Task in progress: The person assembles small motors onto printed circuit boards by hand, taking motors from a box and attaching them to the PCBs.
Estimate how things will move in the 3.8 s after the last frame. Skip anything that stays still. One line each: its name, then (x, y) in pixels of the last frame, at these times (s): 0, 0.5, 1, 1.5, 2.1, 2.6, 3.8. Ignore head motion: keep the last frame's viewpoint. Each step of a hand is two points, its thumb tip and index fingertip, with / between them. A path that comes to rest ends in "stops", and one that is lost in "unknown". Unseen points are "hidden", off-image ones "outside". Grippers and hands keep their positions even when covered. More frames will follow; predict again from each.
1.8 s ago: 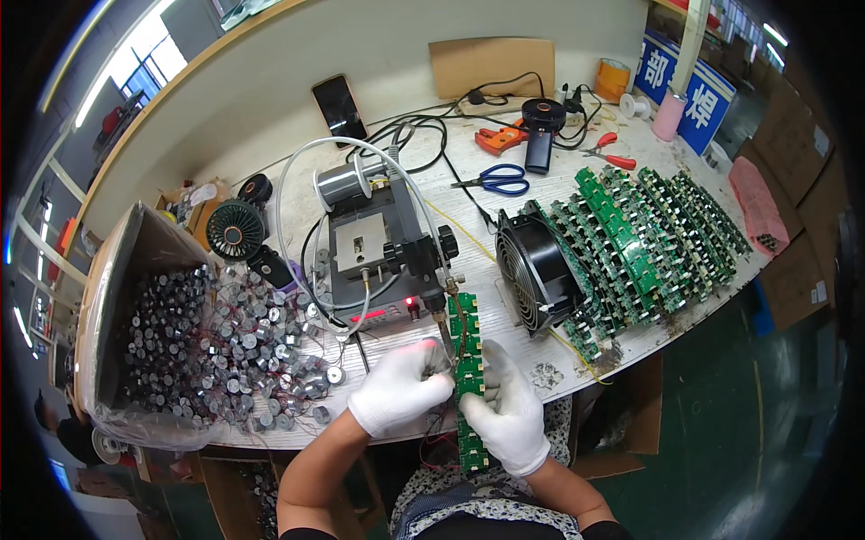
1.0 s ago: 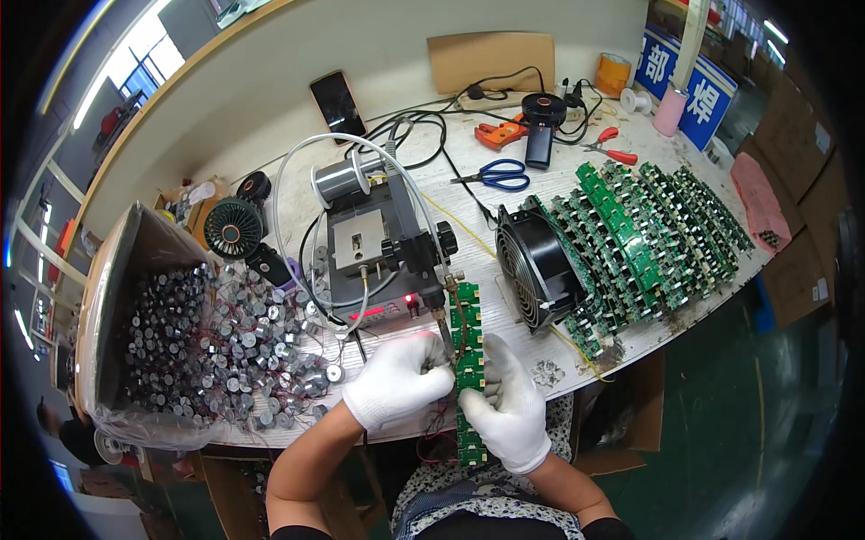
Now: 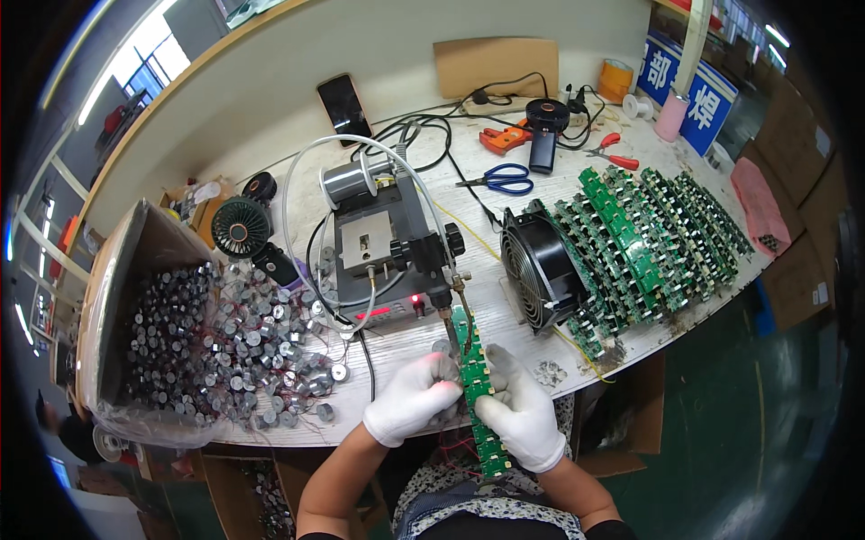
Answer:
left hand: (456, 388)/(456, 392) (348, 357)/(345, 353) (372, 382)/(360, 358) (444, 430)/(442, 413) (452, 417)/(455, 400) (440, 401)/(434, 393) (449, 387)/(445, 382)
right hand: (478, 401)/(489, 347) (480, 405)/(493, 354) (478, 408)/(479, 370) (464, 416)/(467, 405) (464, 409)/(467, 399) (484, 409)/(484, 385) (481, 418)/(489, 369)

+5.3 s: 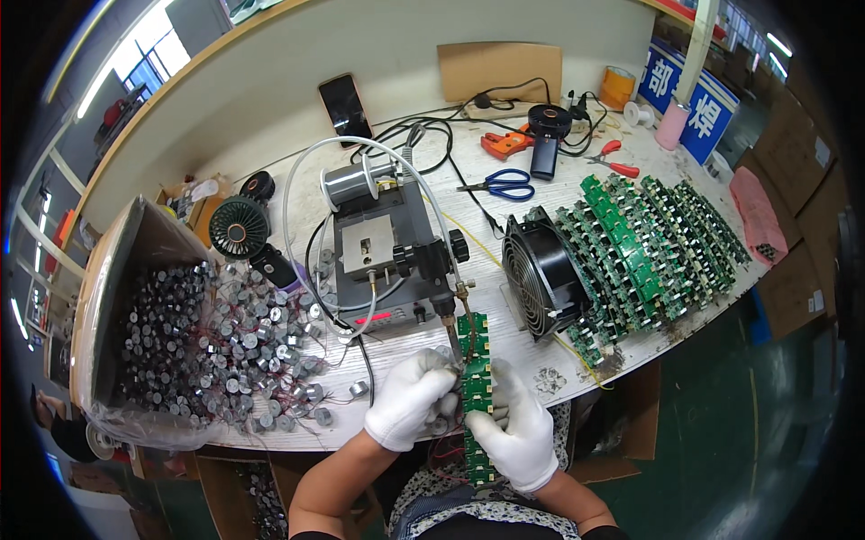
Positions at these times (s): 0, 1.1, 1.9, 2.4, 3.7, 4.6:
left hand: (451, 371)/(450, 376) (450, 375)/(447, 379) (452, 379)/(441, 376) (452, 377)/(441, 373) (404, 414)/(403, 406) (409, 412)/(416, 404)
right hand: (473, 417)/(498, 357) (472, 415)/(497, 359) (472, 424)/(496, 368) (477, 419)/(495, 366) (474, 421)/(469, 406) (469, 424)/(468, 415)

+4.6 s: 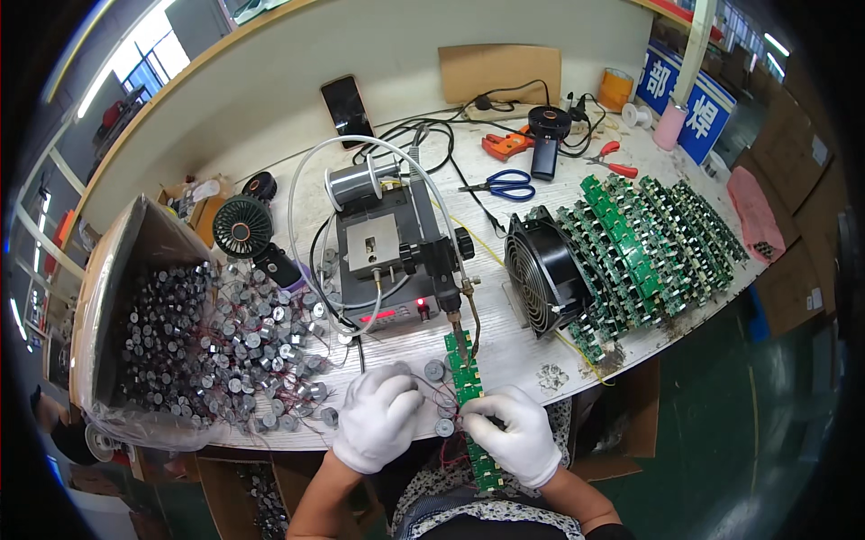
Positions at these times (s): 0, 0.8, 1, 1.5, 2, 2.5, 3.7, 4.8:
left hand: (413, 409)/(420, 401) (443, 407)/(442, 398) (445, 404)/(442, 397) (450, 397)/(440, 392) (454, 403)/(453, 400) (446, 378)/(448, 376) (452, 370)/(453, 374) (454, 371)/(451, 375)
right hand: (473, 421)/(472, 412) (479, 417)/(482, 388) (479, 418)/(481, 387) (475, 421)/(476, 394) (475, 425)/(472, 403) (480, 427)/(492, 382) stops

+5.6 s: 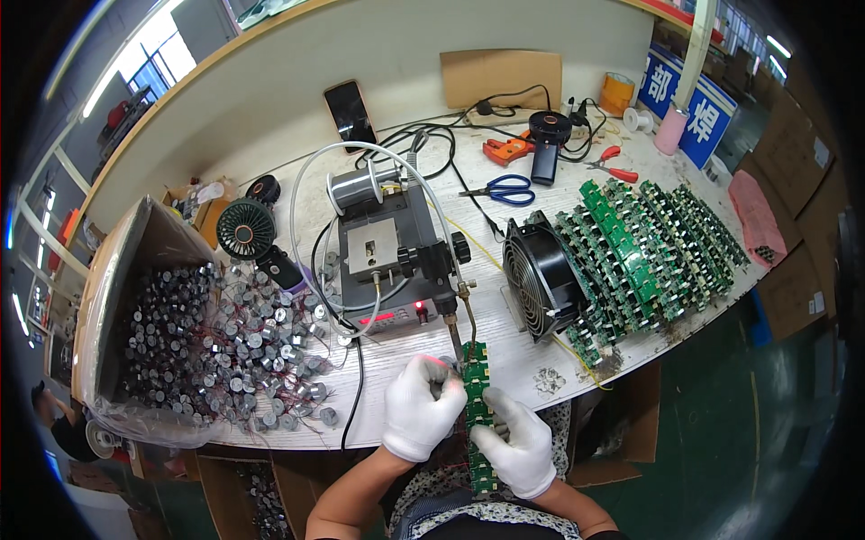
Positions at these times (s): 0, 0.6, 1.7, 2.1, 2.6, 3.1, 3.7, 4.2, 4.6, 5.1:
small round silver motor with wires: hidden hidden hidden hidden hidden (360, 370) (444, 431) hidden hidden hidden
left hand: (454, 378)/(443, 376) (453, 378)/(443, 376) (448, 381)/(448, 380) (436, 386)/(435, 381) (349, 356)/(341, 343) (365, 372)/(360, 359) (446, 442)/(444, 444) (457, 465)/(468, 452) (414, 413)/(419, 404) (398, 403)/(403, 380)
right hand: (475, 430)/(486, 392) (475, 433)/(487, 395) (486, 424)/(489, 386) (490, 420)/(491, 386) (494, 416)/(485, 399) (486, 420)/(476, 404) (479, 427)/(472, 413) (478, 427)/(476, 421) (474, 430)/(472, 420) (479, 426)/(477, 416)

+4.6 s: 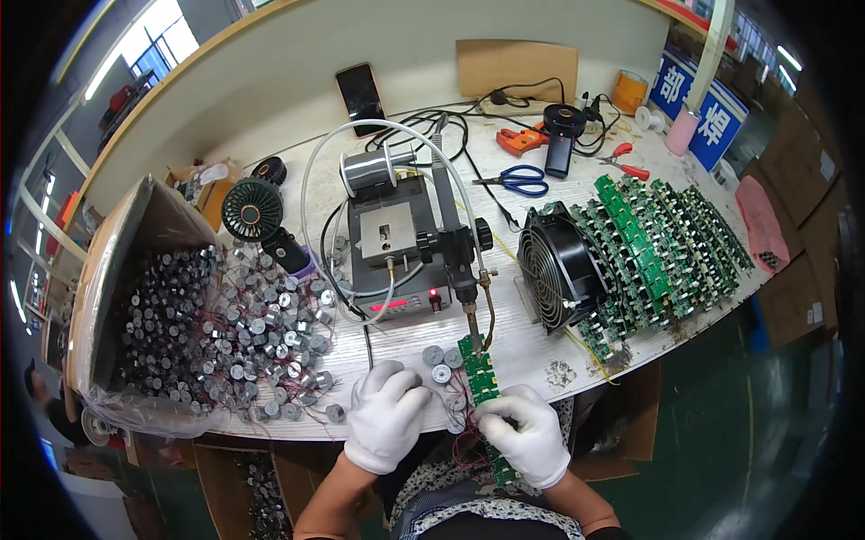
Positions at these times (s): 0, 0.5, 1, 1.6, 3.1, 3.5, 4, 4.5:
left hand: (421, 403)/(427, 394) (405, 392)/(411, 369) (460, 434)/(460, 411) (415, 407)/(425, 392) (463, 406)/(461, 395) (464, 406)/(460, 400) (454, 404)/(446, 398) (461, 374)/(461, 378)
right hand: (482, 422)/(481, 411) (488, 417)/(487, 407) (478, 427)/(481, 404) (482, 417)/(482, 403) (484, 425)/(482, 397) (482, 425)/(481, 399) (481, 432)/(476, 405) (480, 436)/(502, 378)

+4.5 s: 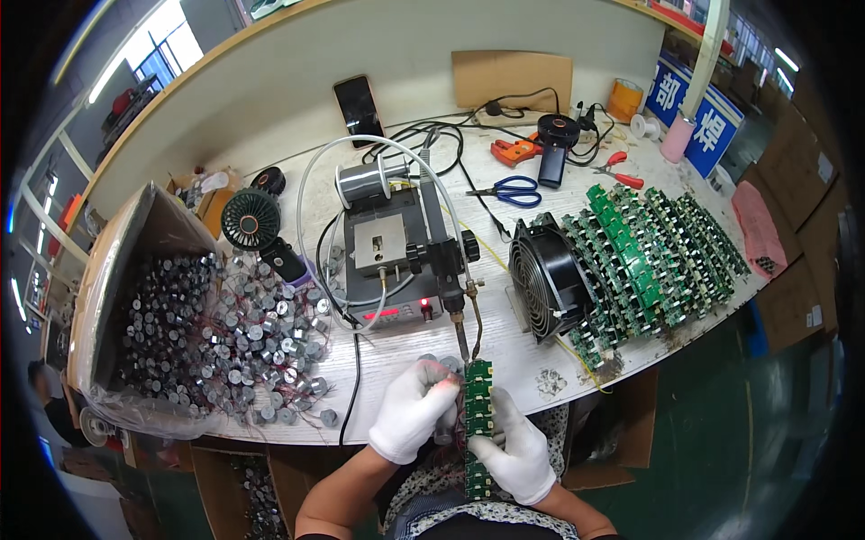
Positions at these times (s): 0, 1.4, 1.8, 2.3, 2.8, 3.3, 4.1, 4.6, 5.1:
left hand: (453, 382)/(454, 385) (461, 399)/(452, 394) (461, 403)/(452, 395) (449, 383)/(448, 386) (453, 375)/(449, 379) stops
right hand: (472, 443)/(494, 387) (481, 431)/(478, 392) (482, 432)/(475, 395) (480, 437)/(495, 380) (480, 433)/(495, 377) (483, 431)/(500, 374) (481, 435)/(494, 382) (485, 436)/(495, 384) (489, 436)/(496, 384)

